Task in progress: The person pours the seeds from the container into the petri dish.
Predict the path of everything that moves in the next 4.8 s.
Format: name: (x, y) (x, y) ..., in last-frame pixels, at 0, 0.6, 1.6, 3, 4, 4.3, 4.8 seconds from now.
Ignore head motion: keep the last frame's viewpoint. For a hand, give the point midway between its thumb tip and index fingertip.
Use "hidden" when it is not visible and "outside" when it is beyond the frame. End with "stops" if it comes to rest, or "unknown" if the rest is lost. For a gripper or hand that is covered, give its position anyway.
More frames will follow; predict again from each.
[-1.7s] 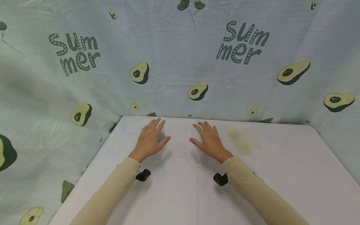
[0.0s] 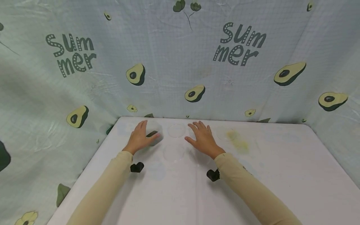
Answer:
left hand: (150, 127) (149, 127) (150, 127) (149, 127) (150, 127) (147, 129) (145, 132)

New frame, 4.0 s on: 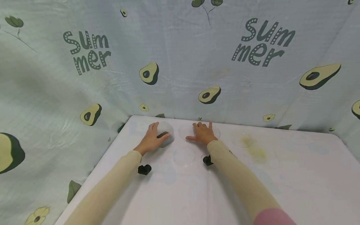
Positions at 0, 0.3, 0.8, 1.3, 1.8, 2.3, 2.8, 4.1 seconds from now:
clear plastic container: (164, 134) (164, 134) (163, 133) (164, 132) (167, 128) (169, 126) (172, 124) (177, 122)
left hand: (161, 128) (158, 129) (157, 133) (159, 130) (161, 125) (163, 124) (168, 121) (175, 121)

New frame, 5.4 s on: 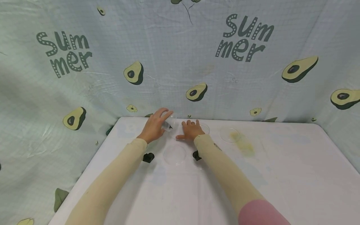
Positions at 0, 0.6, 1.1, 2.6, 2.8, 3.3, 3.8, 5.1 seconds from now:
clear plastic container: (168, 122) (170, 121) (171, 121) (161, 122) (158, 123) (154, 126) (153, 130) (152, 137)
left hand: (167, 121) (169, 120) (169, 120) (156, 120) (153, 121) (149, 124) (147, 127) (149, 134)

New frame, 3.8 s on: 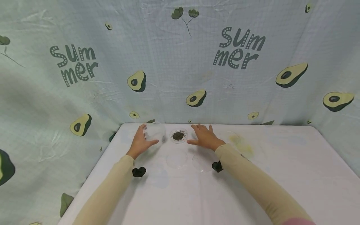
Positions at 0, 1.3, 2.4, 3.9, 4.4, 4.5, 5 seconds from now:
left hand: (149, 132) (151, 138) (163, 137) (177, 156) (178, 159) (178, 159) (178, 156)
right hand: (187, 133) (197, 138) (199, 133) stops

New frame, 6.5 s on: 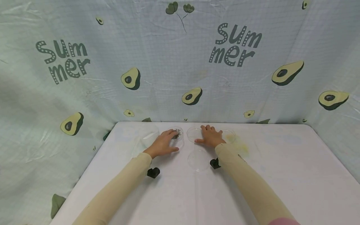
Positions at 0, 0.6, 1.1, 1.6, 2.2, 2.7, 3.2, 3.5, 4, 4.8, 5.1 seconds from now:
clear petri dish lid: (174, 142) (174, 140) (174, 138) (175, 137) (175, 134) (176, 135) (176, 137) stops
left hand: (176, 141) (176, 139) (176, 137) (177, 136) (177, 133) (178, 134) (178, 137) (178, 138) (178, 137) (169, 131) (162, 130)

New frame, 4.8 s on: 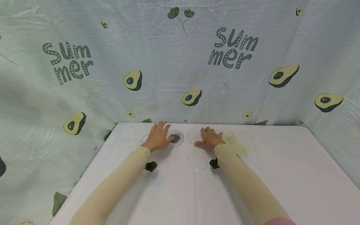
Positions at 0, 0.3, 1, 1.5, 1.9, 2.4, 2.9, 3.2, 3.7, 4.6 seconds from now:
clear plastic container: (150, 136) (150, 136) (150, 136) (150, 136) (150, 136) (150, 135) (151, 132) (154, 130) (159, 127) (168, 126)
left hand: (169, 131) (162, 130) (150, 130) (146, 131) (144, 133) (145, 132) (146, 129) (149, 127) (154, 125) (163, 124)

